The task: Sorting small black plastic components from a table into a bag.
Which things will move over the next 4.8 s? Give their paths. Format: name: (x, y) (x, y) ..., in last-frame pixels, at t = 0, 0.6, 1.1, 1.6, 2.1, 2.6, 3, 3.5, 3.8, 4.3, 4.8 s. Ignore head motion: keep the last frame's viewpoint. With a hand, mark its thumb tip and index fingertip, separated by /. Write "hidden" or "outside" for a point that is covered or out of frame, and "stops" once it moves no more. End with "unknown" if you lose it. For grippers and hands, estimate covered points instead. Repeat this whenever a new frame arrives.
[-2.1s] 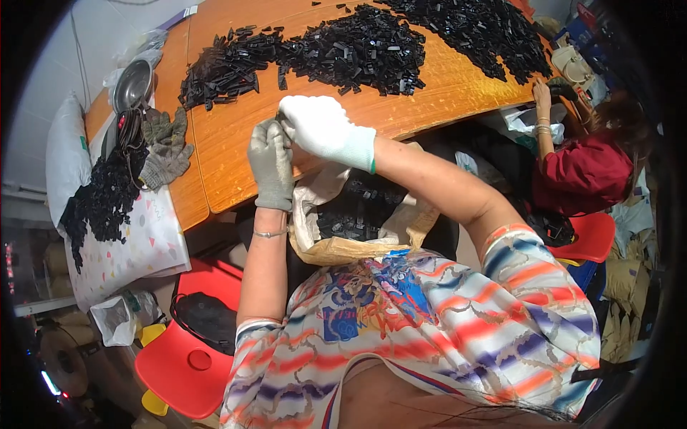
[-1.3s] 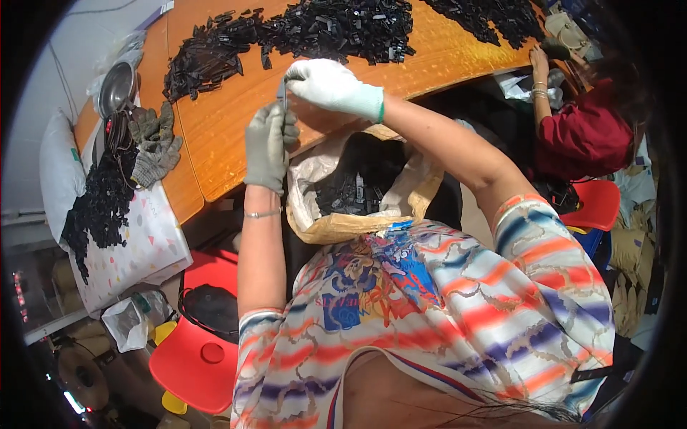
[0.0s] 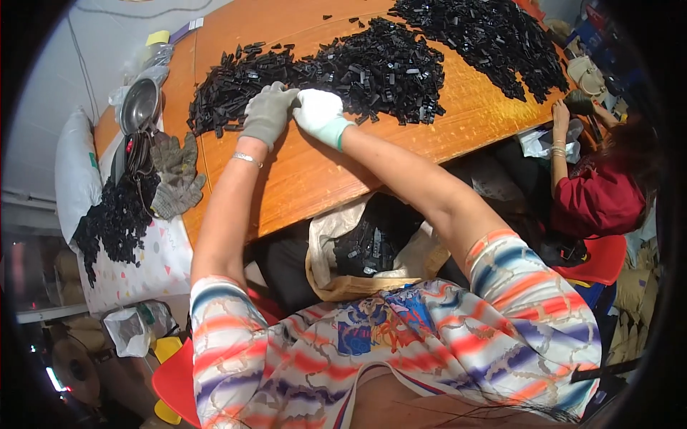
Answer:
black tapered plastic piece: hidden (275, 121) (282, 135) (285, 142) (301, 124) (320, 175) hidden hidden hidden hidden hidden
black tapered plastic piece: hidden hidden hidden hidden hidden hidden hidden (240, 127) (254, 140) (260, 139) (278, 147)
left hand: (286, 104)/(294, 93) (284, 117)/(282, 111) (277, 140)/(287, 136) (280, 145)/(294, 146) (292, 122)/(308, 134) (312, 171)/(324, 171) (331, 212)/(329, 198) (237, 131)/(234, 122) (245, 144)/(238, 141) (256, 146)/(249, 144) (266, 150)/(261, 148)
right hand: (295, 111)/(299, 106) (317, 121)/(310, 113) (291, 130)/(287, 122) (292, 146)/(296, 138) (304, 126)/(308, 120) (326, 174)/(320, 167) (312, 151)/(325, 147) (281, 104)/(291, 99) (294, 108)/(299, 108) (304, 99)/(307, 99) (304, 122)/(310, 122)

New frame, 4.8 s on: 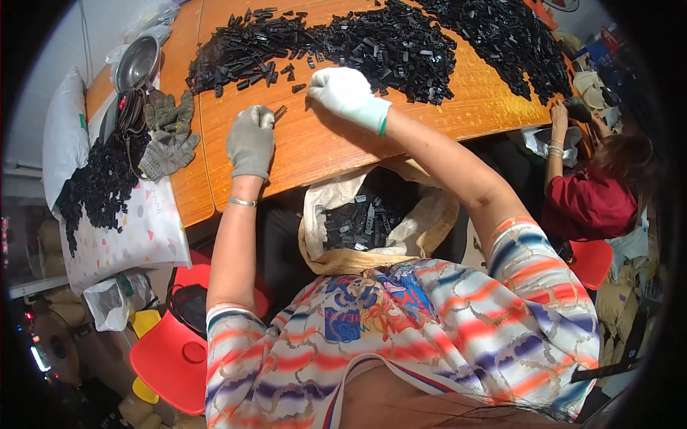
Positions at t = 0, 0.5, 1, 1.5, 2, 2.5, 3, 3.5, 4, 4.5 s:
black tapered plastic piece: (279, 113) (288, 119) (276, 115) (280, 115) (282, 127) (305, 108) (324, 168) hidden hidden hidden
left hand: (266, 114)/(260, 112) (284, 123)/(277, 118) (282, 120)/(285, 119) (280, 123)/(287, 122) (282, 129)/(290, 132) (299, 115)/(311, 120) (318, 165)/(326, 178) (292, 141)/(288, 124) (248, 80)/(242, 76) (257, 95)/(268, 96)
right hand: (309, 90)/(315, 91) (314, 101)/(314, 96) (308, 114)/(310, 120) (290, 109)/(286, 104) (294, 129)/(296, 122) (309, 106)/(307, 98) (322, 157)/(329, 159) (304, 86)/(317, 81) (324, 91)/(327, 88) (296, 89)/(292, 84)

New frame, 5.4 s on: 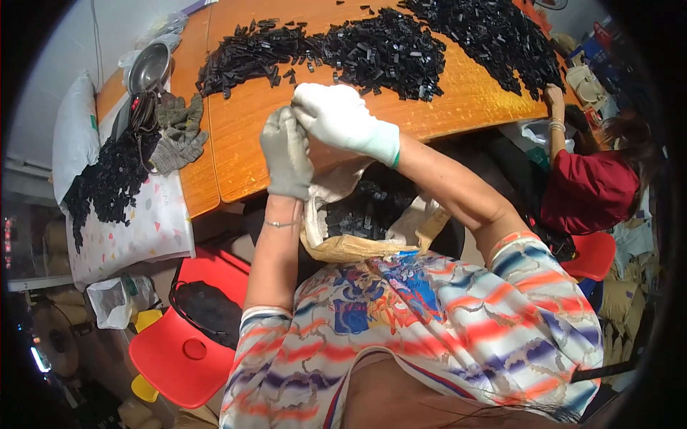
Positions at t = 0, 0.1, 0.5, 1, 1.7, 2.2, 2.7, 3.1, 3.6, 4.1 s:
black tapered plastic piece: (292, 107) (300, 100) (315, 118) hidden hidden hidden hidden hidden hidden hidden
black tapered plastic piece: hidden hidden hidden hidden hidden (273, 81) (276, 85) (278, 84) (277, 86) (280, 97)
small black plastic clasp: (299, 87) (299, 87) (299, 87) (299, 87) (294, 80) (290, 74) (282, 86) (285, 80) (284, 86) hidden
left hand: (287, 106)/(300, 114) (291, 103)/(304, 111) (313, 127)/(320, 126) (339, 186)/(341, 179) (267, 66)/(257, 71) (277, 83)/(265, 76) (282, 97)/(292, 87) (280, 94)/(288, 94) stops
right hand: (296, 109)/(302, 102) (302, 105)/(308, 98) (327, 107)/(314, 108) (332, 146)/(339, 148) (300, 94)/(296, 95) (300, 76)/(297, 75) (291, 81)/(289, 73) (292, 80)/(289, 70) (289, 89)/(288, 81) (294, 105)/(296, 99)

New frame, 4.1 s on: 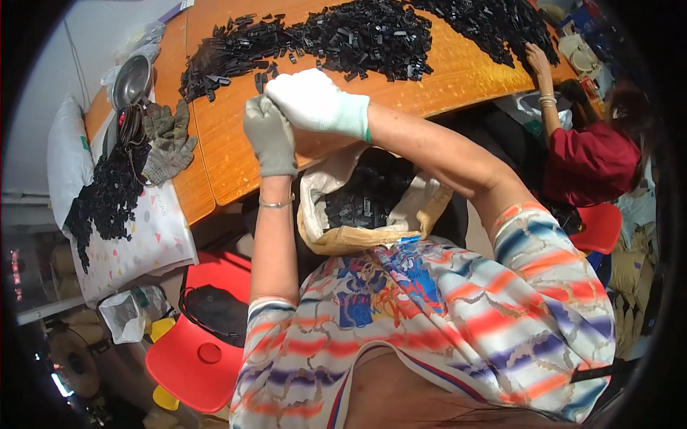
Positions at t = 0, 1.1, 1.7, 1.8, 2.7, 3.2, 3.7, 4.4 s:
black tapered plastic piece: (259, 83) (259, 83) (258, 81) (259, 82) (254, 92) (256, 91) (264, 100) (305, 116)
left hand: (265, 96)/(275, 95) (321, 165)/(317, 153) (252, 87)/(258, 80) (255, 87)/(259, 81) (251, 93)/(254, 90) (255, 99)/(266, 91) (261, 105)/(271, 103) (296, 120)/(303, 124)
right hand: (280, 102)/(281, 95) (300, 108)/(316, 113) (279, 77)/(284, 72) (279, 75)/(284, 70) (283, 91)/(285, 88) (269, 84)/(265, 75) (275, 105)/(277, 96) (317, 118)/(308, 107)

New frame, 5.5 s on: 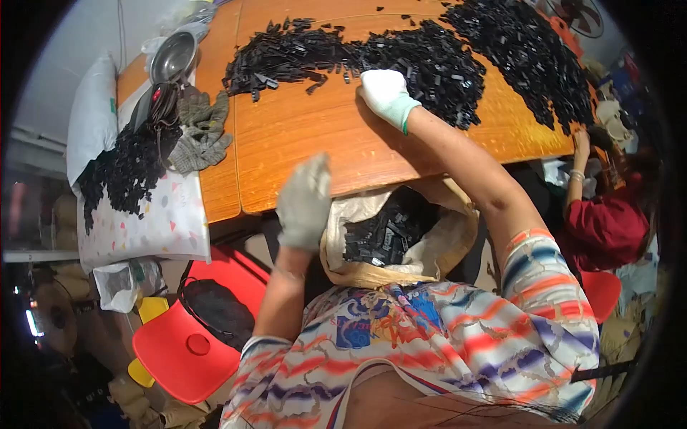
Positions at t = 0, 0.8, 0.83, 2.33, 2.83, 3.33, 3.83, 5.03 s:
black tapered plastic piece: hidden (266, 111) (271, 114) (329, 113) (350, 178) hidden hidden hidden
left hand: (322, 172)/(319, 156) (255, 104)/(261, 97) (258, 106)/(266, 98) (319, 111)/(332, 124) (343, 172)/(352, 180) (317, 133)/(318, 117) (283, 88)/(286, 76) (306, 130)/(293, 114)
right hand: (364, 87)/(367, 87) (315, 112)/(322, 117) (315, 112)/(322, 117) (335, 112)/(336, 106) (349, 169)/(352, 174) (328, 86)/(335, 91) (316, 90)/(322, 85) (323, 114)/(318, 112)

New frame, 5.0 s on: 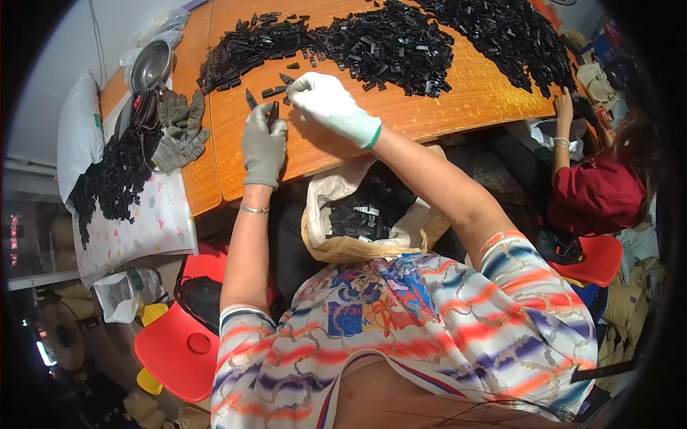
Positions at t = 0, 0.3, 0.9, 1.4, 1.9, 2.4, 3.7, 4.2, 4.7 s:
black tapered plastic piece: (274, 112) (289, 104) (284, 105) (282, 106) (285, 108) (292, 100) hidden hidden hidden
black tapered plastic piece: (268, 92) (268, 92) (268, 92) (268, 92) (268, 92) (268, 92) (268, 92) (276, 88) (288, 99)
left hand: (281, 114)/(268, 101) (289, 113)/(298, 104) (283, 110)/(295, 107) (278, 111)/(291, 113) (283, 114)/(293, 117) (291, 103)/(306, 113) (266, 99)/(263, 85) (280, 93)/(272, 89) (286, 105)/(292, 99)
right hand: (294, 96)/(290, 96) (295, 96)/(297, 90) (300, 90)/(298, 86) (293, 98)/(291, 90) (292, 103)/(289, 93) (303, 110)/(302, 101) (278, 97)/(293, 91) (312, 92)/(311, 90) (295, 79)/(296, 80)

